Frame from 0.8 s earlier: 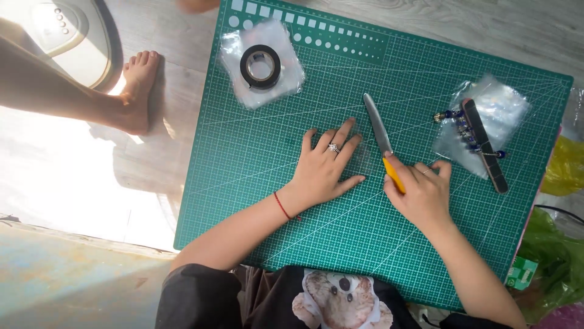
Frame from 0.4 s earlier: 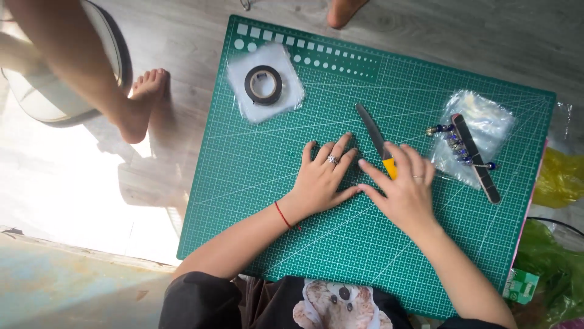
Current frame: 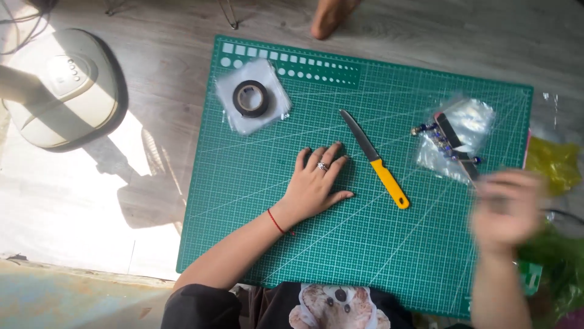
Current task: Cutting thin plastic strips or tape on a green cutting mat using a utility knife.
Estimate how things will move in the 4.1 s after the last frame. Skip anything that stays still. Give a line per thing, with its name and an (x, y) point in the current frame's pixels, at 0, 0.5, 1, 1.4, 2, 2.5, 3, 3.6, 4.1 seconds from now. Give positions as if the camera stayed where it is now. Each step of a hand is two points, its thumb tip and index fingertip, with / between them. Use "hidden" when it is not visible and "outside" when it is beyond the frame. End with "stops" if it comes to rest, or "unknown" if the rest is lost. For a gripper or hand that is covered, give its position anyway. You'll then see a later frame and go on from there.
black tape roll: (250, 99) (250, 99) (250, 99) (250, 99) (250, 99) (249, 96) (172, 86) (237, 103) (240, 100)
small clear plastic sheet: (330, 172) (330, 172) (336, 172) (352, 167) (331, 133) (265, 102) (250, 94) hidden hidden
left hand: (355, 196)/(344, 156) (351, 189)/(353, 163) (343, 178)/(355, 169) (339, 162)/(370, 158) (263, 83)/(263, 71) (249, 94)/(242, 87) (170, 83)/(174, 82) (212, 86)/(206, 80) (322, 140)/(302, 159)
right hand: (495, 183)/(483, 188) (530, 264)/(540, 262) (571, 202)/outside (379, 161)/(376, 160) (355, 128)/(355, 123) (256, 84)/(260, 81) (250, 79)/(259, 71) (314, 98)/(306, 95) (333, 227)/(328, 235)

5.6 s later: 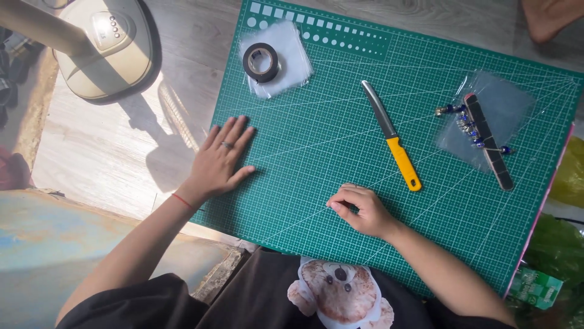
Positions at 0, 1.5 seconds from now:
left hand: (258, 169)/(255, 127) (331, 212)/(331, 164)

